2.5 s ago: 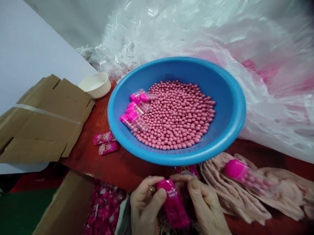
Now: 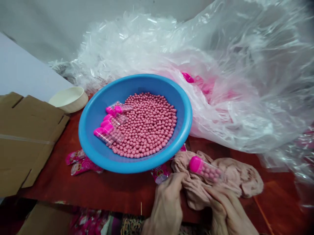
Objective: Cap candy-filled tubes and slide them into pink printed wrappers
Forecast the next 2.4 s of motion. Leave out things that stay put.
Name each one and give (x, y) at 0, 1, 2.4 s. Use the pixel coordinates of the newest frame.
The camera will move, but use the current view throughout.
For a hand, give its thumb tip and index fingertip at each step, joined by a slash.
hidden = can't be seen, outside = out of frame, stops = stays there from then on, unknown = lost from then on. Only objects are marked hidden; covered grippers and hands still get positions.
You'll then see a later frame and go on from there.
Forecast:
pink printed wrapper: (161, 174) (159, 181) (161, 213)
left hand: (177, 184)/(190, 177) (151, 179)/(145, 171) (163, 192)/(156, 210)
right hand: (211, 197)/(204, 188) (167, 184)/(164, 187) (177, 209)/(182, 218)

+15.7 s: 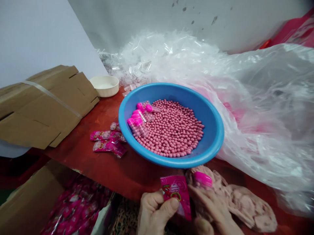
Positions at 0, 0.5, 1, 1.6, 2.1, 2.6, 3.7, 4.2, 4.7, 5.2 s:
clear candy tube with pink cap: (203, 183) (204, 185) (204, 185) (204, 185) (204, 185) (204, 185) hidden (198, 214) (194, 208) (190, 207)
pink printed wrapper: (176, 195) (174, 201) (167, 201) (170, 191) (168, 190) (162, 184) (170, 189) (172, 193) (172, 193) (164, 193)
left hand: (178, 200)/(180, 205) (176, 197)/(176, 197) (166, 185)/(157, 193) (174, 196)/(170, 197) (166, 181)/(164, 180) (159, 177)/(156, 174) (165, 182)/(163, 180) (168, 184)/(166, 183) (168, 187)/(167, 181) (178, 210)/(172, 207)

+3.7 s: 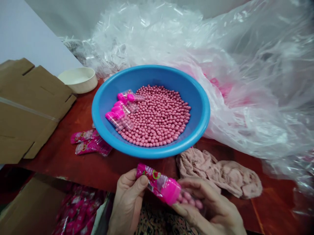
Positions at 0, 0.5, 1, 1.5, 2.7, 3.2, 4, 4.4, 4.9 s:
clear candy tube with pink cap: hidden (184, 199) (180, 195) (177, 194) (174, 190) (169, 182) (161, 181) (162, 180) (164, 178)
pink printed wrapper: (155, 181) (157, 184) (156, 184) (150, 185) (150, 182) (153, 171) (152, 171) (155, 169) (157, 169)
left hand: (148, 175)/(148, 172) (152, 176)/(152, 174) (151, 179)/(152, 172) (164, 201)/(160, 197) (162, 194)/(161, 184) (156, 174)/(142, 152) (156, 170)/(157, 162) (157, 169)/(159, 162) (160, 177)/(162, 169)

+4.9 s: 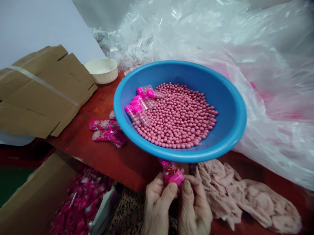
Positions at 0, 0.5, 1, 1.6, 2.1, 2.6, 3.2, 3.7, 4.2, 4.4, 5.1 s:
clear candy tube with pink cap: (178, 183) (174, 182) (174, 184) (172, 192) (164, 191) (161, 193) (157, 197) (173, 191) (173, 195) (168, 171) (169, 174)
pink printed wrapper: (171, 171) (169, 171) (169, 171) (159, 174) (155, 172) (148, 173) (146, 178) (138, 178) (139, 175) (138, 173) (158, 194)
left hand: (174, 181)/(176, 172) (160, 170)/(173, 176) (164, 176)/(175, 180) (162, 186)/(165, 185) (151, 169)/(159, 170) (152, 171)/(155, 186) (146, 174)/(142, 167) (138, 169)/(138, 171) (134, 166)/(137, 162) (132, 164)/(136, 158) (154, 189)/(163, 187)
right hand: (185, 181)/(180, 180) (180, 179)/(177, 170) (182, 183)/(179, 173) (178, 189)/(176, 177) (169, 186)/(166, 178) (165, 194)/(163, 176) (162, 201)/(155, 188) (172, 188)/(173, 176) (173, 196)/(166, 184) (172, 182)/(165, 169) (173, 192)/(164, 186)

